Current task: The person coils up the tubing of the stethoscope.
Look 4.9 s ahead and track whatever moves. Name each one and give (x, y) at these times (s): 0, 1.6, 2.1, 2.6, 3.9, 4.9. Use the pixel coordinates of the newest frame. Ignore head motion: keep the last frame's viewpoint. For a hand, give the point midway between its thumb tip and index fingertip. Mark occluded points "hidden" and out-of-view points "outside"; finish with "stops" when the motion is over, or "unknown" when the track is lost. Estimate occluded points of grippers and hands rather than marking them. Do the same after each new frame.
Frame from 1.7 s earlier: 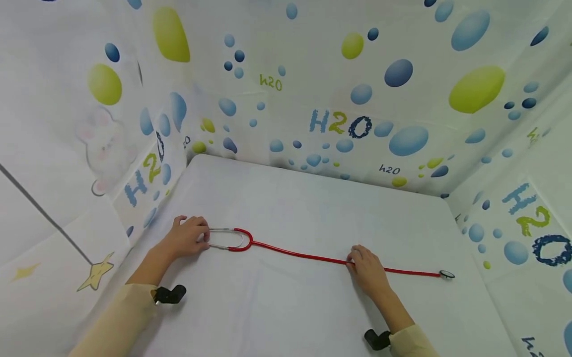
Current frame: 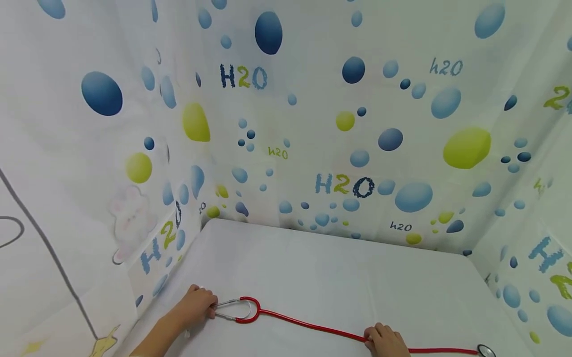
red stethoscope: (324, 329) (312, 322) (309, 329) (308, 328) (280, 308) (269, 310)
left hand: (207, 314) (230, 294) (236, 297) (235, 297) (241, 295) (240, 300)
right hand: (359, 343) (328, 356) outside unknown

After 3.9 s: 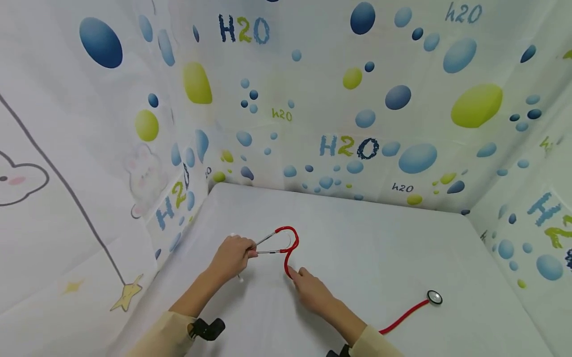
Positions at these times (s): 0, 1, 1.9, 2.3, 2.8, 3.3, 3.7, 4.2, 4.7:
red stethoscope: (287, 266) (277, 268) (297, 260) (284, 265) (287, 273) (293, 273) (299, 269) (301, 268) (301, 265)
left hand: (250, 254) (250, 259) (253, 265) (254, 266) (257, 266) (260, 267) (263, 268) stops
right hand: (283, 277) (274, 284) (273, 285) (275, 276) (274, 265) (277, 258) (284, 254) (288, 251) (291, 247)

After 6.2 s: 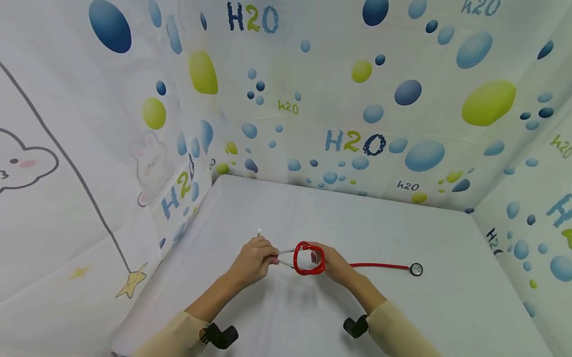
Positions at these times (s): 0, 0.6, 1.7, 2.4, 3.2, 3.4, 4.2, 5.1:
red stethoscope: (308, 258) (309, 257) (305, 252) (301, 252) (296, 252) (296, 254) (297, 258) (298, 263)
right hand: (300, 254) (302, 259) (292, 274) (287, 283) (288, 284) (291, 282) (294, 273) (295, 269)

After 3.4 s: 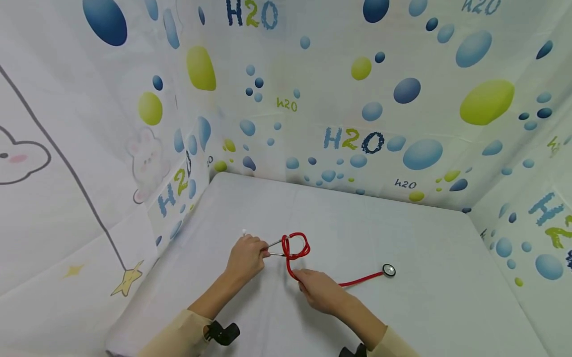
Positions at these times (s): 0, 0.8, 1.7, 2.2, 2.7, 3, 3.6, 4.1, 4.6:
red stethoscope: (294, 252) (295, 256) (295, 261) (297, 266) (304, 270) (305, 272) (309, 274) stops
left hand: (261, 252) (263, 258) (267, 263) (270, 265) (274, 267) (276, 269) stops
right hand: (288, 281) (292, 272) (292, 268) (292, 264) (292, 257) (292, 255) (294, 255) (298, 255) (300, 255)

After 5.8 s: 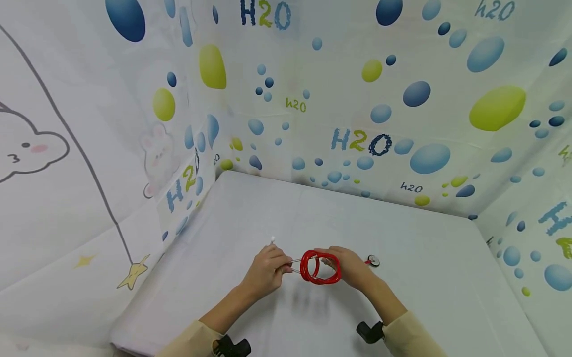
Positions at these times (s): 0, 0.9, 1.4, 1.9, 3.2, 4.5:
red stethoscope: (318, 267) (312, 261) (313, 259) (309, 255) (304, 253) (298, 256)
left hand: (286, 266) (281, 260) (281, 260) (280, 258) (276, 258) (271, 260)
right hand: (313, 261) (309, 268) (310, 281) (307, 281) (306, 298) (296, 297)

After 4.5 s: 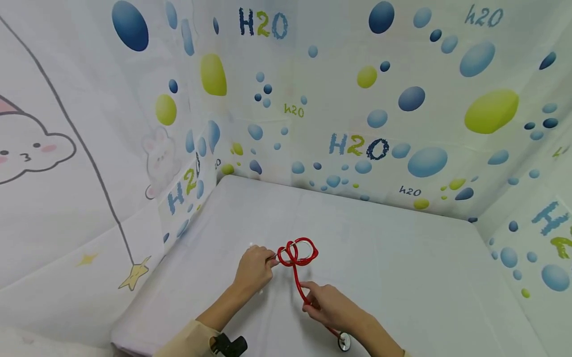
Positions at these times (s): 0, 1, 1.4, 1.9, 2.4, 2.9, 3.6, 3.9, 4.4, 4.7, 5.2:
red stethoscope: (296, 257) (298, 261) (298, 263) (297, 266) (297, 268) (298, 265) (296, 267) (303, 269) (312, 276) stops
left hand: (269, 261) (272, 265) (273, 266) (273, 268) (272, 270) (274, 271) (279, 272) (285, 273) (292, 276) stops
right hand: (294, 297) (294, 305) (295, 302) (296, 297) (299, 291) (301, 285) (293, 268) (294, 260) (294, 252) (295, 257) (303, 257)

